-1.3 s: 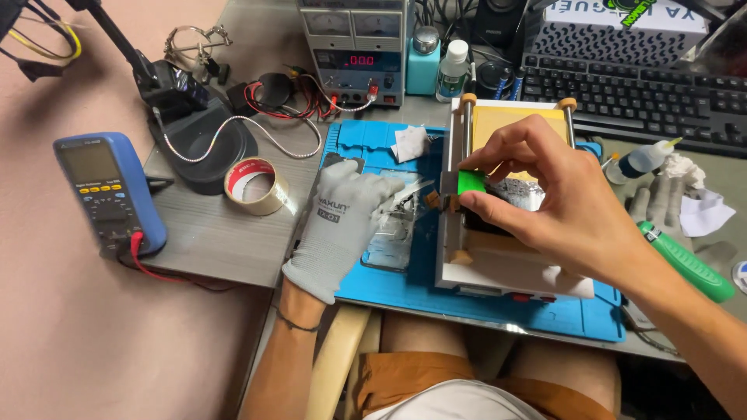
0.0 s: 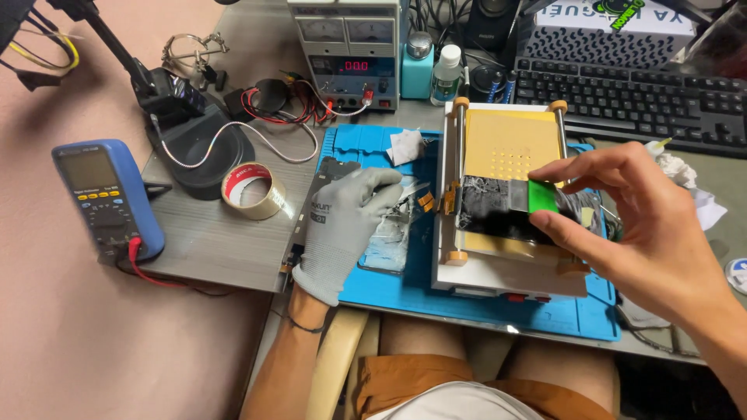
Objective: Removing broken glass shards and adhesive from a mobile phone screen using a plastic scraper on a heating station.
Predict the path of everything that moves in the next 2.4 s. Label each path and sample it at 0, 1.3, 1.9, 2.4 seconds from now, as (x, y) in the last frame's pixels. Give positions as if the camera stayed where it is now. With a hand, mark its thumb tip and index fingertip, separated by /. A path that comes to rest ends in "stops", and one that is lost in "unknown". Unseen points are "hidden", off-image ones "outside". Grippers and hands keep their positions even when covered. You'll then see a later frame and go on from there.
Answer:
green plastic scraper with blade: (536, 196) (605, 267) (616, 270) (616, 270)
cracked black phone screen: (522, 211) (522, 211) (520, 210) (536, 200)
left hand: (396, 190)/(400, 185) (528, 249)/(523, 224) (531, 248)/(511, 178) (563, 241)/(517, 159)
right hand: (540, 222)/(567, 182) (612, 278)/(604, 253) (593, 258)/(617, 183) (614, 240)/(656, 174)

